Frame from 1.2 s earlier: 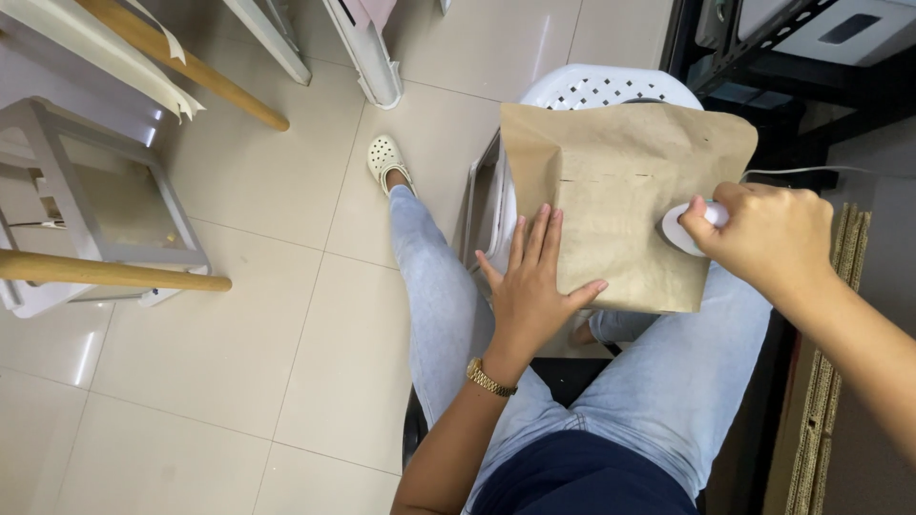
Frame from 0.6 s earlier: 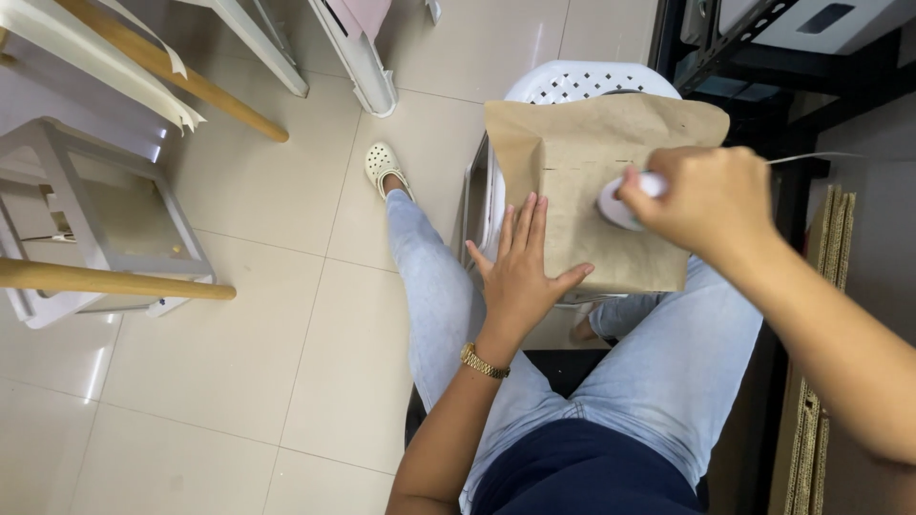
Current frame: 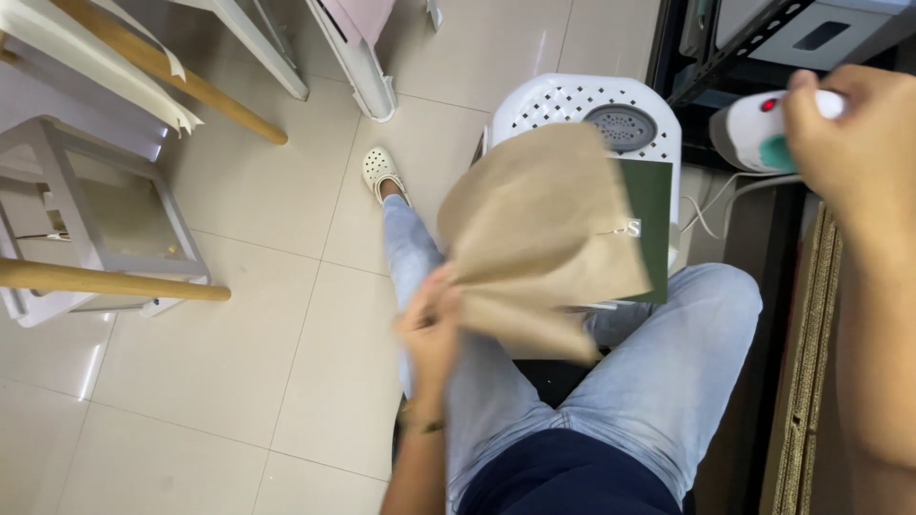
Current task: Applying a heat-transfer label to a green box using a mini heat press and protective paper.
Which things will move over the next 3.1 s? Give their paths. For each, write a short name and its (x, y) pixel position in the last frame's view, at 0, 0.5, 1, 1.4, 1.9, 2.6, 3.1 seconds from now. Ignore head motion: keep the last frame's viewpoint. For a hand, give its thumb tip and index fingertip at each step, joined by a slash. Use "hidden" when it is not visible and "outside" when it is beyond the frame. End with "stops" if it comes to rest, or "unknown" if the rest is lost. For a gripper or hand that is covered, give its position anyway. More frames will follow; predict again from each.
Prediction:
white and teal mini heat press: (766, 132) (618, 121) (617, 121) (615, 117) (645, 110) stops
brown protective paper sheet: (541, 236) (295, 383) (356, 338) (369, 327) (385, 350) (560, 409) (593, 475)
left hand: (454, 292)/(450, 274) (237, 420)/(236, 402) (278, 372)/(289, 351) (293, 358)/(305, 338) (309, 374)/(321, 355) (487, 453)/(449, 444) (586, 484)/(571, 477)
right hand: (797, 77)/(810, 125) (615, 93)/(651, 110) stops

